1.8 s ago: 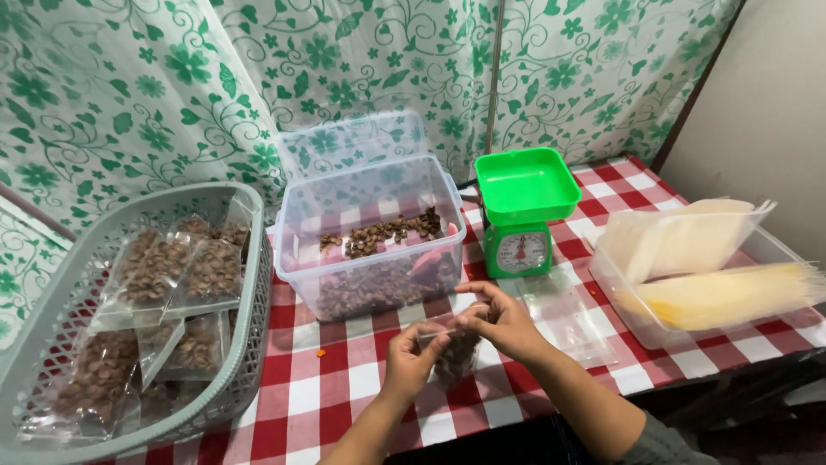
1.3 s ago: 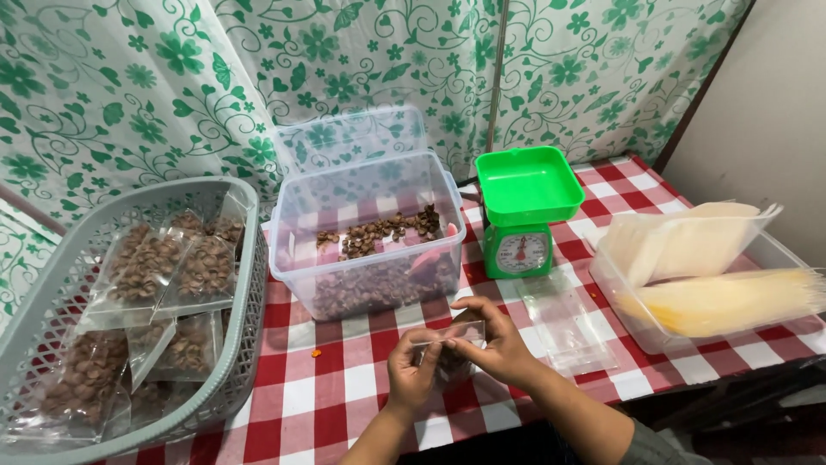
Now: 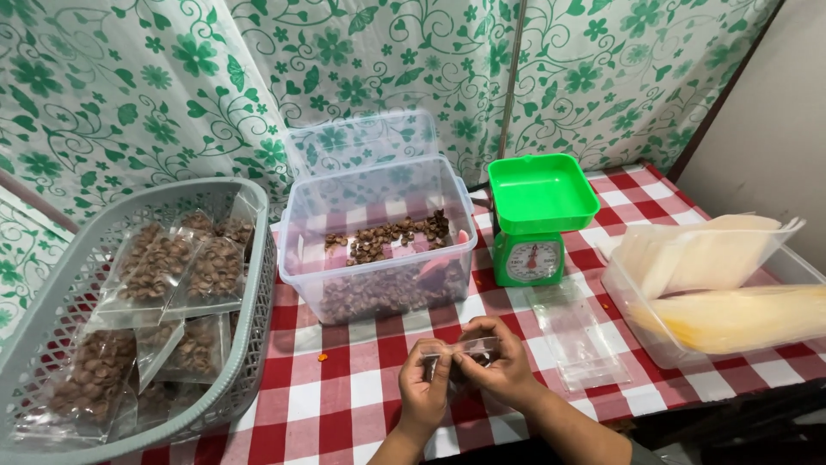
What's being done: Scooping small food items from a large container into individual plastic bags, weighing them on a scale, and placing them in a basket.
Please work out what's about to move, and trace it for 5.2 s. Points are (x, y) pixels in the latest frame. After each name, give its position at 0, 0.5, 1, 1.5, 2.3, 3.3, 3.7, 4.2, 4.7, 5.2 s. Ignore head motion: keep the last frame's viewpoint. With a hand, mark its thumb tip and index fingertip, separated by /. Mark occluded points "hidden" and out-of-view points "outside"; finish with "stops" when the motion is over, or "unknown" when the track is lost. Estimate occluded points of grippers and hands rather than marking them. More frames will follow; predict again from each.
clear bag filled with brown cereal: (458, 363) (459, 365) (458, 366) (458, 366) (461, 364) (481, 367) (210, 245) (206, 252) stops
left hand: (447, 355)/(449, 356) (446, 356)/(449, 357) (442, 354)/(449, 353) (427, 354)/(446, 351) (427, 353)/(445, 348) (352, 369)/(362, 353) (252, 429)/(266, 410) (295, 415)/(306, 402) (388, 407)/(393, 394) (406, 410)/(410, 395)
right hand: (458, 358)/(467, 331) (456, 360)/(467, 338) (466, 355)/(475, 326) (476, 353)/(485, 329) (493, 349)/(494, 334) (456, 331)/(459, 343) (245, 232)/(247, 197) (400, 387)/(378, 353) (590, 353)/(600, 316) (571, 409)/(557, 340)

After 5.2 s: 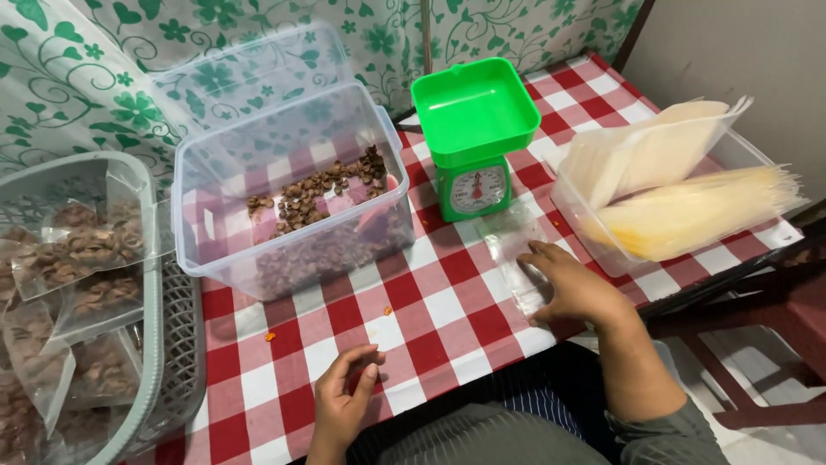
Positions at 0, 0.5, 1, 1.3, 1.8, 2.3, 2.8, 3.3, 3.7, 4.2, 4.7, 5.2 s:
clear plastic zip bag: (519, 262) (522, 265) (484, 260) (354, 399) (364, 386) (366, 377) (359, 382) (385, 355) (387, 354) (374, 350) (364, 350) (362, 350)
left hand: (373, 367)/(376, 349) (375, 364)/(378, 345) (382, 355)/(375, 329) (448, 354)/(369, 314) (440, 352)/(373, 311) (422, 339)/(402, 302) (443, 340)/(416, 304) (403, 341)/(368, 298) (396, 339)/(365, 299) (393, 327)/(365, 299) (348, 339)/(329, 302) (345, 342)/(328, 309)
right hand: (538, 324)/(518, 260) (535, 304)/(533, 283) (532, 255)/(524, 240) (419, 340)/(404, 325) (421, 333)/(403, 317) (433, 322)/(418, 328) (411, 348)/(399, 326) (431, 342)/(418, 299) (435, 339)/(418, 297) (435, 336)/(422, 294) (439, 329)/(427, 284) (436, 327)/(424, 285)

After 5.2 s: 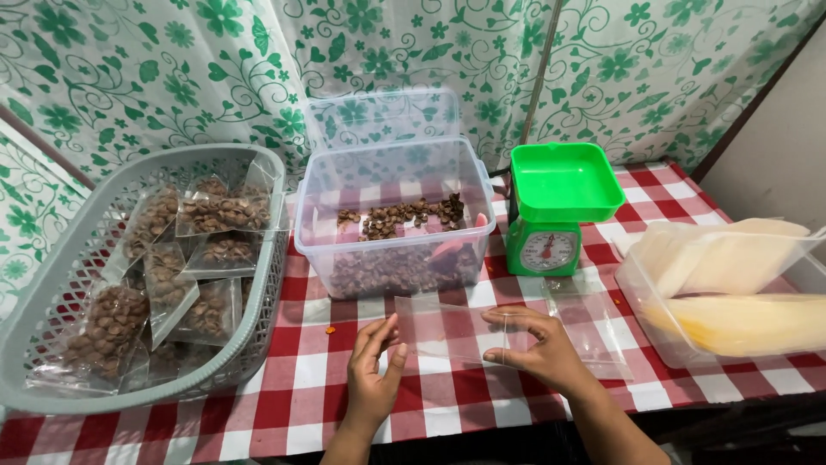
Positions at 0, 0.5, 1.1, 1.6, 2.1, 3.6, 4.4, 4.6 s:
clear plastic zip bag: (450, 331) (449, 337) (446, 340) (448, 342) (448, 347) (457, 359) (453, 365) (453, 365)
left hand: (403, 348)/(393, 316) (397, 340)/(394, 324) (401, 337)/(395, 341) (401, 337)/(398, 330) (389, 338)/(389, 345) (392, 353)/(397, 353) (395, 370)/(394, 360) (390, 364)/(389, 360)
right hand: (486, 359)/(483, 318) (484, 366)/(480, 323) (483, 369)/(478, 325) (486, 372)/(479, 325) (481, 376)/(473, 328) (494, 377)/(479, 333) stops

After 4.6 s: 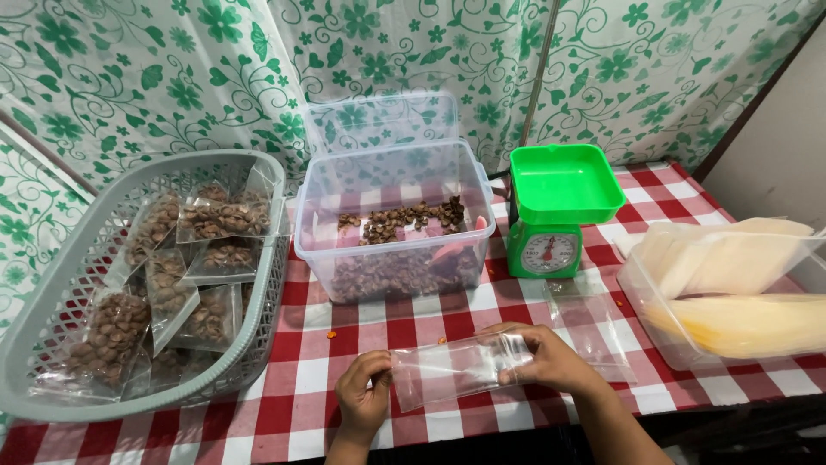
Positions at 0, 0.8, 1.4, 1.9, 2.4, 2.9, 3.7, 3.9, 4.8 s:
clear plastic zip bag: (456, 369) (460, 366) (457, 366) (446, 354) (432, 359) (434, 364) stops
left hand: (392, 369)/(391, 365) (402, 376)/(398, 365) (392, 366)/(390, 361) (438, 381)/(421, 353) (465, 372)/(460, 329) (481, 390)/(455, 339) (477, 400)/(454, 344) stops
right hand: (496, 382)/(479, 342) (499, 382)/(484, 341) (494, 382)/(479, 342) (475, 377)/(469, 335) (455, 380)/(458, 352) (472, 362)/(459, 350) (472, 366)/(464, 358) stops

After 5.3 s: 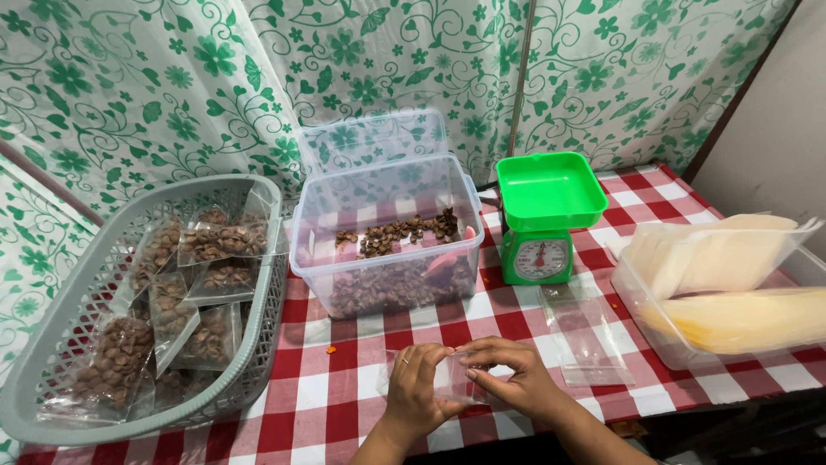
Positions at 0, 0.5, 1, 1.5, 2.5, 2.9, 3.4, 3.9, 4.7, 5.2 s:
clear plastic zip bag: (434, 376) (433, 376) (432, 374) (359, 303) (323, 213) (322, 215) (322, 213) (318, 211) (352, 216) (345, 215)
pink plastic scoop: (438, 264) (438, 264) (438, 264) (438, 264) (405, 234) (374, 261) (375, 264) (386, 232) (362, 178) (343, 169)
left hand: (472, 404)/(449, 352) (471, 404)/(448, 352) (469, 404)/(447, 351) (391, 338)/(356, 276) (356, 218)/(306, 200) (353, 219)/(305, 202) (349, 216)/(303, 201) (349, 212)/(304, 201) (370, 233)/(331, 204) (368, 225)/(327, 206)
right hand: (467, 372)/(460, 365) (465, 372)/(459, 364) (465, 372)/(459, 365) (475, 247)/(463, 228) (414, 217)/(420, 221) (390, 269)/(389, 270) (393, 262)/(388, 263) (413, 215)/(406, 217) (394, 151)/(396, 166) (371, 133)/(374, 143)

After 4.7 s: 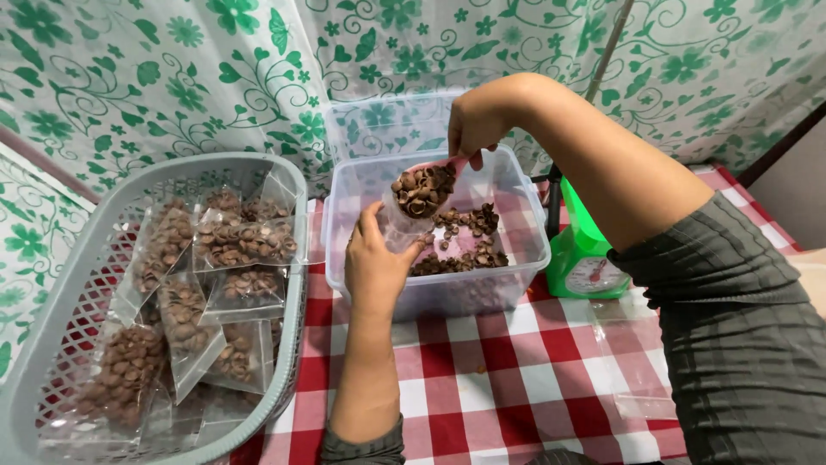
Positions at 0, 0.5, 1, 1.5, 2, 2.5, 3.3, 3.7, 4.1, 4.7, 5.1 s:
clear plastic zip bag: (403, 222) (397, 222) (394, 223) (376, 222) (373, 223) (372, 224) (377, 224) (379, 226) (375, 225) (389, 213) (426, 204)
pink plastic scoop: (427, 186) (411, 177) (403, 195) (417, 162) (418, 248) (414, 270) (454, 260) (434, 264) (414, 267) (466, 199) (483, 149)
left hand: (423, 243)/(380, 208) (422, 235)/(375, 210) (417, 238)/(367, 206) (416, 225)/(352, 203) (413, 227)/(349, 205) (409, 225)/(346, 203) (413, 227)/(351, 205) (418, 230)/(353, 205) (418, 228)/(352, 206) (440, 222)/(369, 184) (455, 223)/(410, 181)
right hand: (466, 153)/(463, 170) (444, 132)/(442, 142) (407, 163)/(401, 148) (440, 144)/(440, 152) (431, 241)/(432, 239) (425, 280)/(421, 280) (462, 254)/(461, 251) (416, 289)/(422, 289) (413, 280)/(413, 276) (503, 186)/(499, 192) (535, 126)/(523, 143)

